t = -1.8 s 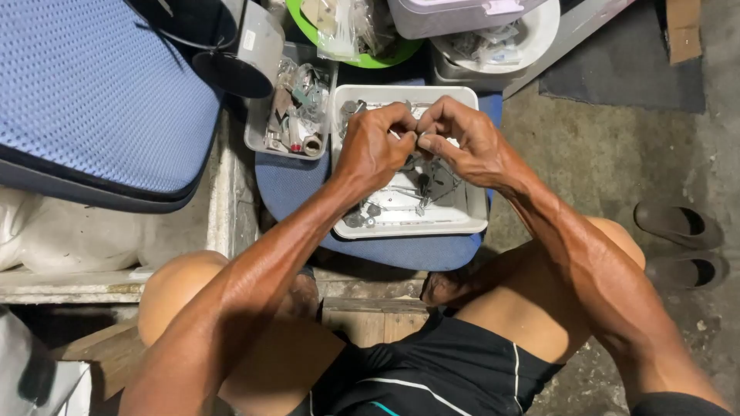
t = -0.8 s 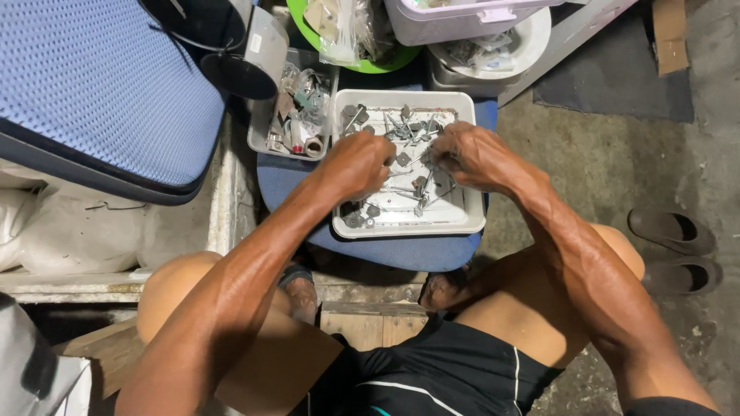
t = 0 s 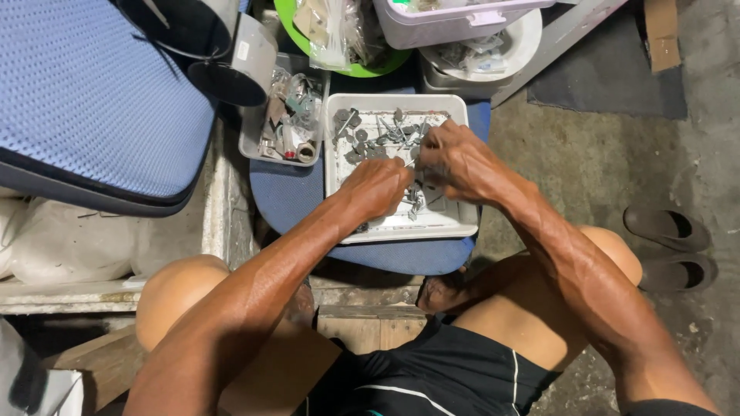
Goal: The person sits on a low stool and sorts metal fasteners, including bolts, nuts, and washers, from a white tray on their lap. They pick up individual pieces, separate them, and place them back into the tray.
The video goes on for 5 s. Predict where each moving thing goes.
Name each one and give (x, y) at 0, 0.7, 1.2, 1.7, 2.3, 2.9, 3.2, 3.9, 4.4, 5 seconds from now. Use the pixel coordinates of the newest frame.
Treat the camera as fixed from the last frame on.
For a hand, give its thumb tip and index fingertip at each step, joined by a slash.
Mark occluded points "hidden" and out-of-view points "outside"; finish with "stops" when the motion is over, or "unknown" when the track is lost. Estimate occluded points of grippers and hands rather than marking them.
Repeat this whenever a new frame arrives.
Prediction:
thin silver nail: hidden hidden (447, 182) (445, 169) (420, 166) (419, 147) hidden hidden hidden hidden
left hand: (394, 194)/(395, 199) (410, 174)/(410, 167) (398, 147)/(400, 144) (401, 149)/(407, 145) (410, 158)/(415, 153) (398, 144)/(402, 141) (375, 160)/(378, 164) (399, 160)/(402, 164) (407, 131)/(412, 129) (414, 127)/(418, 126)
right hand: (436, 180)/(425, 174) (425, 171)/(424, 165) (457, 195)/(449, 180) (457, 177)/(452, 169) (430, 174)/(428, 164) (424, 170)/(421, 150) (450, 171)/(450, 164) (444, 156)/(445, 149) (442, 145)/(441, 144) (431, 138)/(440, 146)

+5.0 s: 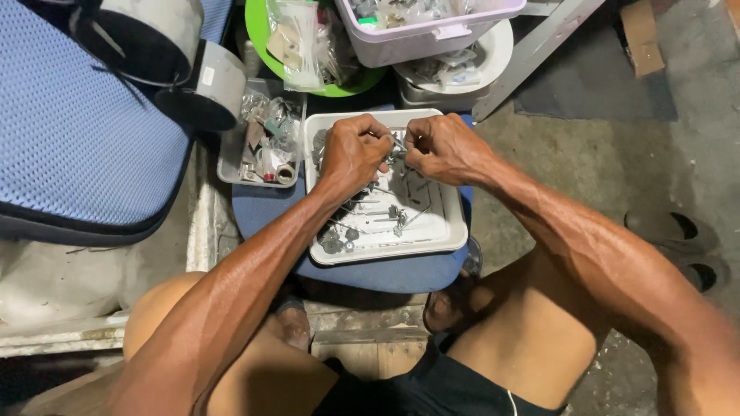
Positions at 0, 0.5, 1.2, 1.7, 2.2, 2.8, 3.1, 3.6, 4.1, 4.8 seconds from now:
thin silver nail: hidden hidden (410, 153) (414, 151) (416, 159) (393, 161) (394, 155) (391, 157) hidden hidden
left hand: (389, 141)/(393, 141) (386, 133)/(392, 132) (352, 172)/(358, 178) (366, 183)/(370, 172) (364, 168)/(360, 174) (374, 157)/(380, 155) (389, 156)/(395, 157) (380, 158)/(388, 156) (356, 143)/(365, 147) (355, 165)/(356, 174)
right hand: (408, 151)/(417, 159) (400, 142)/(401, 122) (423, 166)/(421, 159) (431, 158)/(433, 156) (428, 166)/(436, 166) (408, 168)/(413, 173) (397, 158)/(407, 168) (397, 161)/(401, 158) (403, 190)/(396, 181) (383, 186)/(369, 183)

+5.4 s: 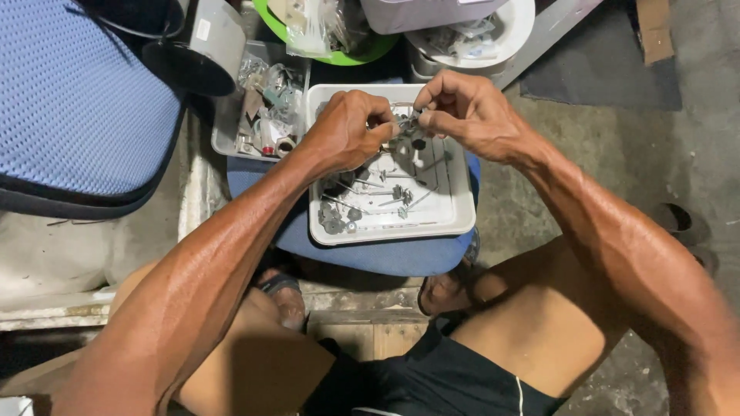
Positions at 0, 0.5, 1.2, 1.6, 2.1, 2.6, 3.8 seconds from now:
silver round-headed nail: hidden hidden (373, 139) (400, 129) (409, 126) (400, 138) hidden
left hand: (392, 128)/(394, 139) (350, 150)/(354, 150) (343, 147)/(339, 143) (384, 138)/(384, 140) (390, 147)/(391, 161) (387, 149)/(384, 168) (371, 122)/(372, 120)
right hand: (422, 116)/(420, 111) (409, 144)/(405, 143) (389, 161)/(381, 151) (409, 128)/(397, 119) (424, 123)/(413, 114) (407, 140)/(401, 135) (409, 148)/(408, 145)

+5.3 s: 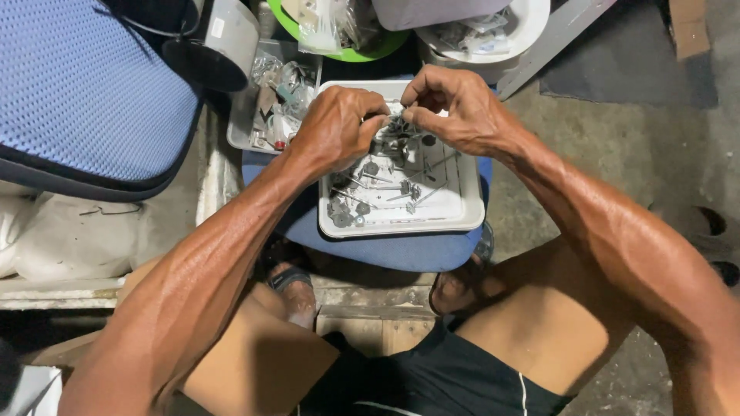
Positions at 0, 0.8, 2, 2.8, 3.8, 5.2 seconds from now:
left hand: (385, 115)/(385, 123) (401, 122)/(406, 112) (382, 132)/(390, 128) (386, 139)/(387, 143) (367, 140)/(373, 137) (396, 145)/(403, 131)
right hand: (407, 111)/(408, 108) (412, 120)/(408, 119) (428, 136)/(424, 124) (411, 156)/(410, 148) (420, 165)/(411, 148) (400, 153)/(402, 143)

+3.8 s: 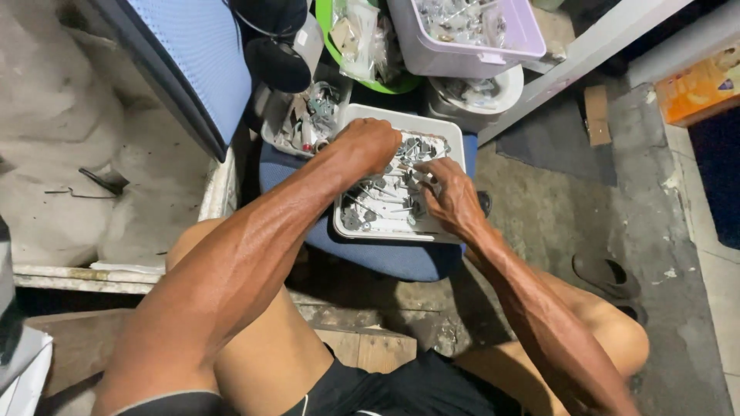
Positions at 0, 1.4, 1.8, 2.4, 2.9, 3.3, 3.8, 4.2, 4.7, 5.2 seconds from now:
thin silver nail: hidden hidden hidden (402, 178) (431, 170) (434, 167) (417, 169) (414, 162) hidden hidden
left hand: (378, 159)/(381, 158) (414, 163)/(420, 153) (398, 169)/(398, 163) (375, 151)/(377, 152) (362, 171)/(358, 164) (397, 149)/(399, 150) (409, 161)/(411, 160) (405, 151)/(413, 154) (373, 162)/(373, 166) (367, 180)/(367, 183)
right hand: (421, 186)/(416, 171) (417, 170)/(421, 162) (448, 187)/(448, 177) (402, 184)/(404, 180) (439, 179)/(435, 169) (437, 175)/(435, 165) (425, 174)/(421, 161) (420, 170)/(421, 163) (417, 202)/(409, 195) (427, 180)/(419, 176)

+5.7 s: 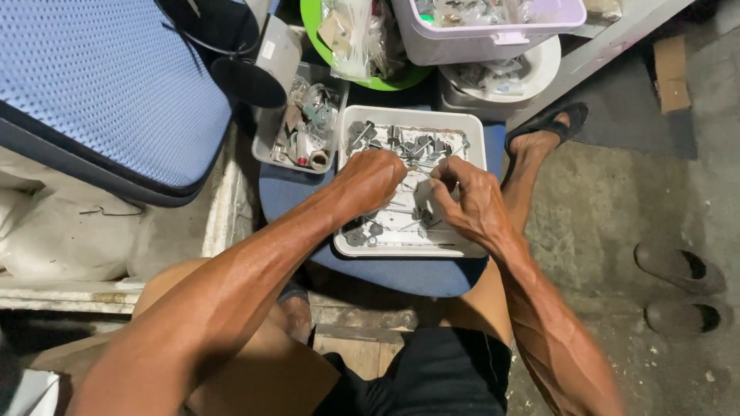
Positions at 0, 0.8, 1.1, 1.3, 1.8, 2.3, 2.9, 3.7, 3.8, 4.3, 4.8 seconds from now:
thin silver nail: (434, 183) (434, 184) (420, 177) (417, 177) (467, 205) (465, 213) (437, 183) hidden hidden hidden hidden
gray round washer: hidden hidden (406, 157) (408, 158) (412, 178) (440, 186) (435, 183) hidden hidden hidden hidden
silver round-headed nail: hidden hidden hidden hidden hidden hidden hidden hidden (391, 200) (458, 179) (457, 178)
left hand: (389, 193)/(387, 192) (413, 172)/(415, 173) (398, 155)/(406, 148) (403, 162)/(412, 155) (401, 177)/(405, 172) (430, 188)/(431, 180) (428, 191)/(436, 184) (393, 145)/(396, 149) (384, 155)/(388, 157) (385, 182)/(387, 177) (376, 174)/(373, 180)
right hand: (434, 183)/(434, 184) (439, 191)/(436, 194) (424, 181)/(419, 187) (424, 184)/(418, 190) (475, 214)/(471, 217) (467, 221)/(465, 223) (446, 187)/(445, 192) (418, 191)/(424, 186) (396, 200)/(398, 193) (446, 186)/(447, 182) (445, 185)/(441, 178)

